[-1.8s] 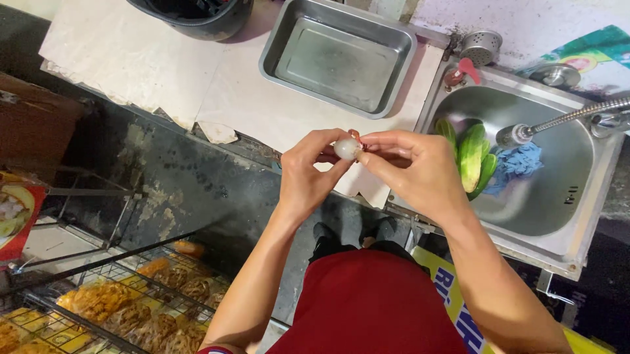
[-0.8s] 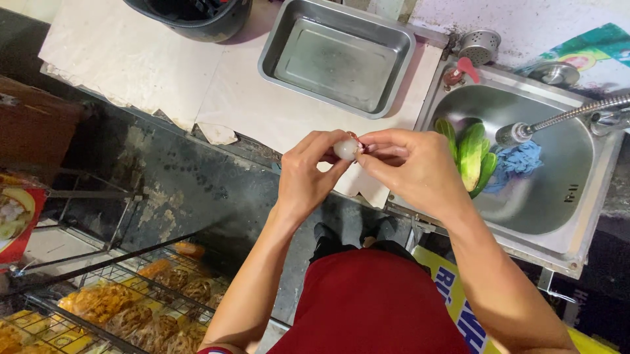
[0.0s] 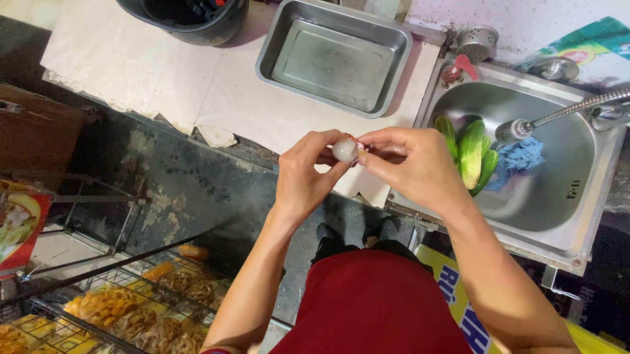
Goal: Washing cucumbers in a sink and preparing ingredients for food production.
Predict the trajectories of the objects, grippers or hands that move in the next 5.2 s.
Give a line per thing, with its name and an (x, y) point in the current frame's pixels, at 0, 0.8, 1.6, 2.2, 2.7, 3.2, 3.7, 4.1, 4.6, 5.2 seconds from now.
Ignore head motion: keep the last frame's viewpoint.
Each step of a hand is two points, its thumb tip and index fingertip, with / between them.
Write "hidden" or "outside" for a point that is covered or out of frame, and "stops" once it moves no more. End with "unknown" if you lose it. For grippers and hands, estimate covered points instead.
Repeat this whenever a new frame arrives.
reddish lychee peel: (358, 147) (370, 146) (334, 132) (317, 126) (319, 116) (292, 130) (136, 178) (58, 144) (25, 85) (133, 27)
left hand: (350, 158)/(345, 135) (329, 160)/(336, 144) unknown
right hand: (361, 157)/(359, 142) (378, 153)/(370, 137) (419, 256)/(399, 233) (318, 135)/(319, 123) (338, 139)/(345, 127) (288, 131)/(287, 125) (123, 176)/(115, 176) (19, 113)/(9, 108) outside (62, 63)/(84, 62)

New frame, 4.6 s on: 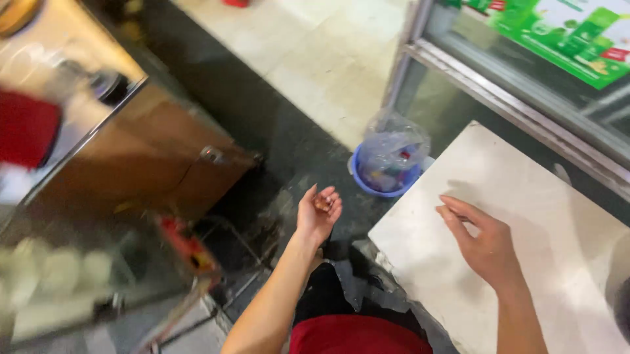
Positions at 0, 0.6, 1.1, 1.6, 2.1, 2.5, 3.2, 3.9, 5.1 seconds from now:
reddish lychee peel: (323, 204) (411, 138) hidden hidden hidden hidden hidden hidden hidden
left hand: (317, 185)/(330, 189) (391, 110)/(404, 117) (539, 230)/(532, 234) outside outside outside outside outside outside
right hand: (445, 214)/(444, 199) (503, 319)/(516, 316) outside outside outside outside outside outside outside

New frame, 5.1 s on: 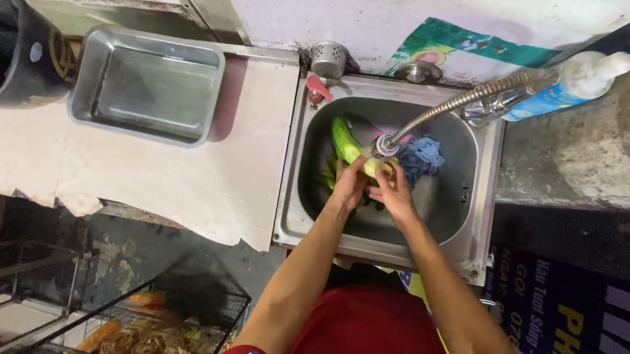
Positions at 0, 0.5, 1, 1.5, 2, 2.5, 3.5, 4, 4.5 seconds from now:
large cucumber with pale end: (355, 150) (349, 174) (352, 175) (349, 174) (349, 172) (353, 173) (354, 167) (357, 182) (347, 182)
left hand: (361, 155)/(358, 149) (340, 171)/(341, 170) (353, 200)/(334, 185) (344, 203)/(327, 182) (350, 200)/(332, 178) (352, 200)/(333, 177) (355, 196)/(335, 175) (355, 203)/(354, 203) (330, 161)/(351, 193)
right hand: (380, 172)/(386, 160) (353, 137)/(352, 136) (340, 137)/(343, 137) (357, 132)/(350, 139) (358, 138)/(351, 135) (353, 141)/(355, 134) (355, 146)/(356, 134) (359, 135)/(355, 144) (353, 173)/(358, 153)

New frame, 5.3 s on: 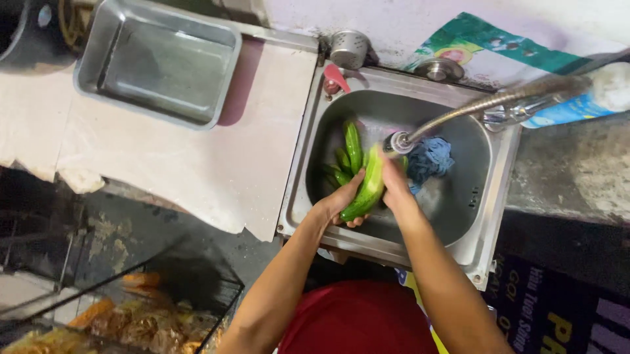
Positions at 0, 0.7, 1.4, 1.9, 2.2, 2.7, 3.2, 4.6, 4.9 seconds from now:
large cucumber with pale end: (367, 188) (356, 196) (371, 186) (368, 185) (359, 163) (395, 178) (363, 164) (263, 96) (258, 105)
slim striped cucumber: (352, 146) (352, 146) (352, 146) (352, 146) (352, 146) (352, 146) (352, 146) (358, 147) (375, 148)
left hand: (363, 169)/(371, 205) (363, 172)/(369, 206) (383, 218)/(371, 191) (379, 192)/(382, 199) (360, 146)/(375, 161) (363, 141)/(369, 149) (366, 160)/(355, 172) (278, 131)/(250, 106) (375, 153)/(358, 147)
right hand: (382, 151)/(375, 153) (370, 157)/(377, 151) (379, 151)/(377, 148) (379, 131)/(377, 143) (380, 164)/(370, 161) (424, 181)/(418, 175) (369, 140)/(371, 138) (357, 158)/(373, 151) (388, 156)/(375, 156)

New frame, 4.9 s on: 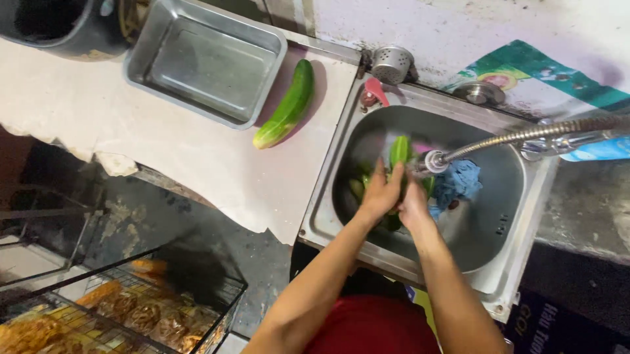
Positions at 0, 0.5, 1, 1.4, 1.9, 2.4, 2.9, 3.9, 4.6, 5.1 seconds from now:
slim striped cucumber: (399, 160) (427, 185) (400, 186) (408, 185) (407, 171) (390, 159) (321, 116) (303, 123) stops
small curved cucumber: (427, 185) hidden hidden hidden hidden hidden (430, 183) (413, 188) (403, 153) (405, 171)
left hand: (401, 165)/(383, 157) (408, 168)/(412, 183) (402, 179)/(394, 199) (419, 181)/(411, 174) (410, 157)/(413, 157) (404, 151)/(388, 151) (319, 129)/(312, 106) (405, 176)/(413, 189) (389, 151)/(387, 163) (398, 167)/(392, 180)
right hand: (412, 170)/(398, 169) (435, 179)/(435, 177) (410, 153)/(410, 155) (422, 155)/(421, 155) (405, 189)/(415, 170) (435, 173)/(432, 178) (423, 189)/(445, 166) (432, 167)/(434, 161) (405, 148)/(398, 146) (409, 147)/(412, 145)

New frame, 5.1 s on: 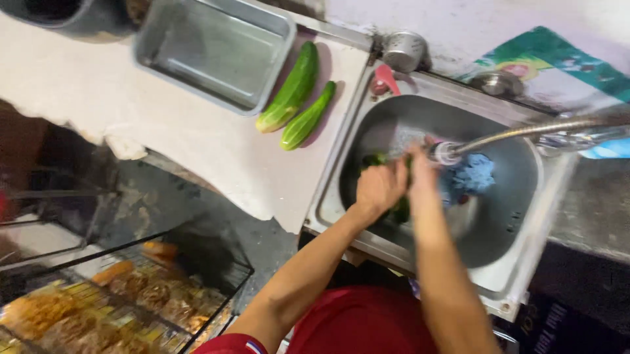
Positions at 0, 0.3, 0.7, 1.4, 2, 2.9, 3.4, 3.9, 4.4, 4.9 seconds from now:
small curved cucumber: (406, 167) (364, 173) (198, 119) (197, 113) stops
short green cucumber: hidden hidden (418, 174) (392, 146) (391, 184) (391, 159) (408, 149) (411, 186) (395, 162) (385, 153)
left hand: (399, 163)/(391, 177) (359, 183)/(352, 170) (211, 137)/(196, 132) (386, 154)/(379, 145) (409, 167)/(411, 181) (375, 157)/(389, 170) (394, 151)/(388, 165) (398, 140)/(410, 154) (393, 157)/(391, 191) (380, 158)/(367, 160)
right hand: (411, 143)/(414, 140) (424, 145)/(423, 152) (412, 174)/(431, 164) (409, 149)/(397, 155) (421, 169)/(425, 160) (400, 139)/(396, 135) (415, 147)/(405, 148) (419, 185)/(422, 180) (406, 143)/(410, 140) (411, 148)/(393, 147)

